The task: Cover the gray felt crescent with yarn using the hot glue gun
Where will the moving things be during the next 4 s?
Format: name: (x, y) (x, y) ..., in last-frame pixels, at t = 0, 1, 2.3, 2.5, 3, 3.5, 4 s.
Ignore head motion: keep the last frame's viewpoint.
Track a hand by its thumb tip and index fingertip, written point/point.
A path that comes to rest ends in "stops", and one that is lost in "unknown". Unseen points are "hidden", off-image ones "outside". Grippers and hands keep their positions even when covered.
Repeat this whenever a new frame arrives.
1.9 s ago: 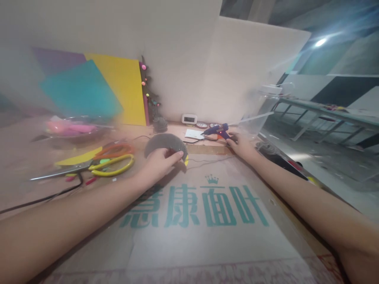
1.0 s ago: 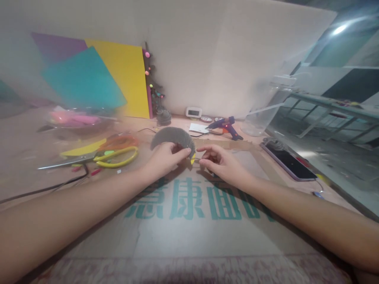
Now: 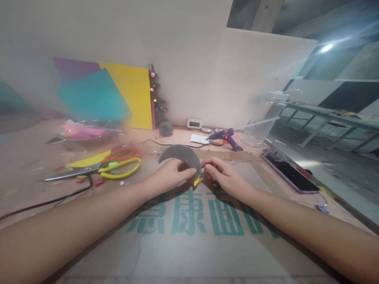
gray yarn-wrapped crescent: (184, 152) (182, 150) (194, 149) stops
left hand: (195, 170)/(191, 182) (194, 167)/(189, 179) (200, 177)/(202, 163) (200, 175)/(202, 163) (198, 175)/(201, 166) (197, 176)/(201, 166) (200, 178)/(201, 167)
right hand: (205, 166)/(204, 171) (201, 172)/(199, 172) (201, 170)/(205, 175) (201, 170)/(205, 176) (201, 169)/(207, 179) (200, 171)/(206, 178) (200, 172)/(206, 179)

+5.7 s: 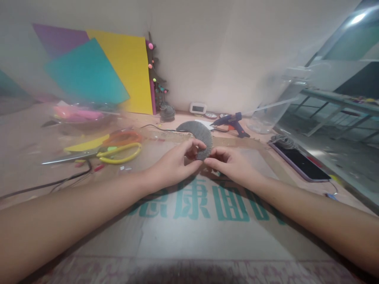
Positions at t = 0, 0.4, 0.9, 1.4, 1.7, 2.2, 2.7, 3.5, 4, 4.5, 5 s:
gray yarn-wrapped crescent: (200, 130) (199, 128) (190, 130) (185, 128) stops
left hand: (202, 161)/(204, 150) (202, 157)/(199, 150) (201, 149)/(190, 159) (197, 144)/(187, 155) (197, 143)/(188, 155) (197, 144)/(187, 155) (192, 140)/(185, 152) (194, 141)/(186, 152) (195, 143)/(187, 153) stops
right hand: (204, 159)/(210, 165) (205, 158)/(209, 162) (207, 155)/(208, 164) (213, 148)/(214, 155) (213, 150)/(211, 155) (212, 153)/(212, 149) (211, 158)/(212, 168) (215, 163)/(205, 164) (217, 165)/(214, 169) (210, 162)/(208, 165) (214, 159)/(210, 160)

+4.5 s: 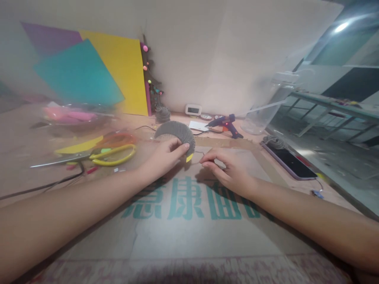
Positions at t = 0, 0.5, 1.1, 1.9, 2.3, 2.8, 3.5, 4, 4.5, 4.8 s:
gray yarn-wrapped crescent: (179, 129) (179, 129) (184, 131) (186, 132) (188, 134) (185, 132) (185, 136) (185, 145) (180, 139) (183, 135)
left hand: (190, 144)/(182, 155) (190, 145)/(182, 155) (194, 149)/(186, 159) (195, 152)/(185, 161) (196, 155)/(187, 163) (195, 150)/(185, 161) (195, 154)/(189, 160) (199, 155)/(200, 153) (189, 147)/(197, 152) (191, 143)/(192, 151)
right hand: (204, 163)/(202, 166) (207, 160)/(204, 161) (202, 161)/(199, 163) (199, 162)/(199, 161) (200, 162)/(199, 167) (205, 152)/(198, 149) (199, 164)/(202, 170) (202, 161)/(205, 165) (199, 166)/(202, 167) (206, 157)/(208, 156)

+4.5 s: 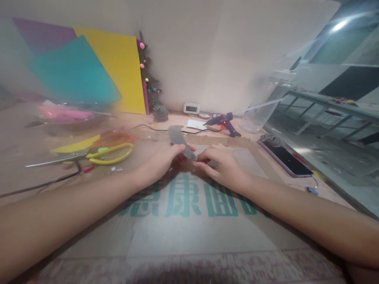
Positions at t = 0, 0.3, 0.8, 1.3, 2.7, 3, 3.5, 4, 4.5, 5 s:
gray yarn-wrapped crescent: (177, 137) (180, 133) (180, 131) (171, 129) (170, 129) (171, 128) (171, 128) (165, 126) stops
loose bundle of gray yarn: (271, 141) (271, 141) (271, 141) (271, 141) (273, 139) (272, 148) (257, 136) (258, 136) (259, 133) (290, 157)
left hand: (186, 145)/(195, 151) (188, 141)/(189, 149) (191, 145)/(190, 141) (188, 141)/(185, 144) (186, 141)/(180, 148) (187, 141)/(179, 147) (188, 141)/(180, 147) (182, 137)/(177, 144) (180, 137)/(176, 143) (182, 138)/(178, 146)
right hand: (196, 164)/(200, 166) (203, 155)/(205, 154) (202, 153)/(201, 156) (205, 160)/(199, 160) (269, 136)/(268, 136) (263, 141)/(263, 141) (272, 133)/(266, 129) (267, 132)/(272, 135) (333, 75)/(303, 92) (287, 129)/(268, 128)

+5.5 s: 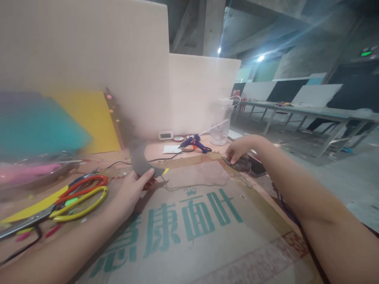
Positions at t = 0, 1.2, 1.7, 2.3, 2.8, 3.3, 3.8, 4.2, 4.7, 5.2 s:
gray yarn-wrapped crescent: (139, 160) (146, 163) (137, 161) stops
blue hot glue gun: (194, 141) (196, 136) (183, 149) (176, 171) (178, 171) (177, 172) (178, 171) (179, 171) (180, 170) (182, 168)
left hand: (156, 168)/(153, 177) (160, 172)/(155, 176) (151, 165)/(151, 170) stops

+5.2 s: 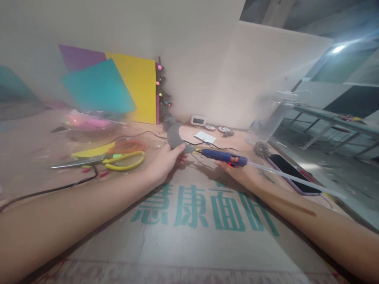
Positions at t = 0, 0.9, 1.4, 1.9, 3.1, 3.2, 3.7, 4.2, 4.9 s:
gray yarn-wrapped crescent: (174, 137) (176, 138) (178, 139) (179, 139) (177, 141) (177, 142) (179, 143) (178, 142) (181, 145)
blue hot glue gun: (223, 157) (231, 138) (231, 136) (228, 133) (231, 135) stops
left hand: (186, 144)/(185, 149) (187, 145)/(185, 151) (191, 148)/(188, 154) (192, 149)/(188, 154) (194, 152)/(192, 158) (195, 153)/(193, 157) (196, 155)/(193, 157) (196, 154)/(194, 155) (196, 158)/(197, 151)
right hand: (214, 160)/(219, 161) (225, 145)/(226, 145) (234, 143)/(234, 137) (235, 144)/(233, 136) (205, 173)/(202, 174) (207, 173)/(203, 175) (210, 167)/(209, 158) (205, 174)/(203, 177) (219, 154)/(214, 154)

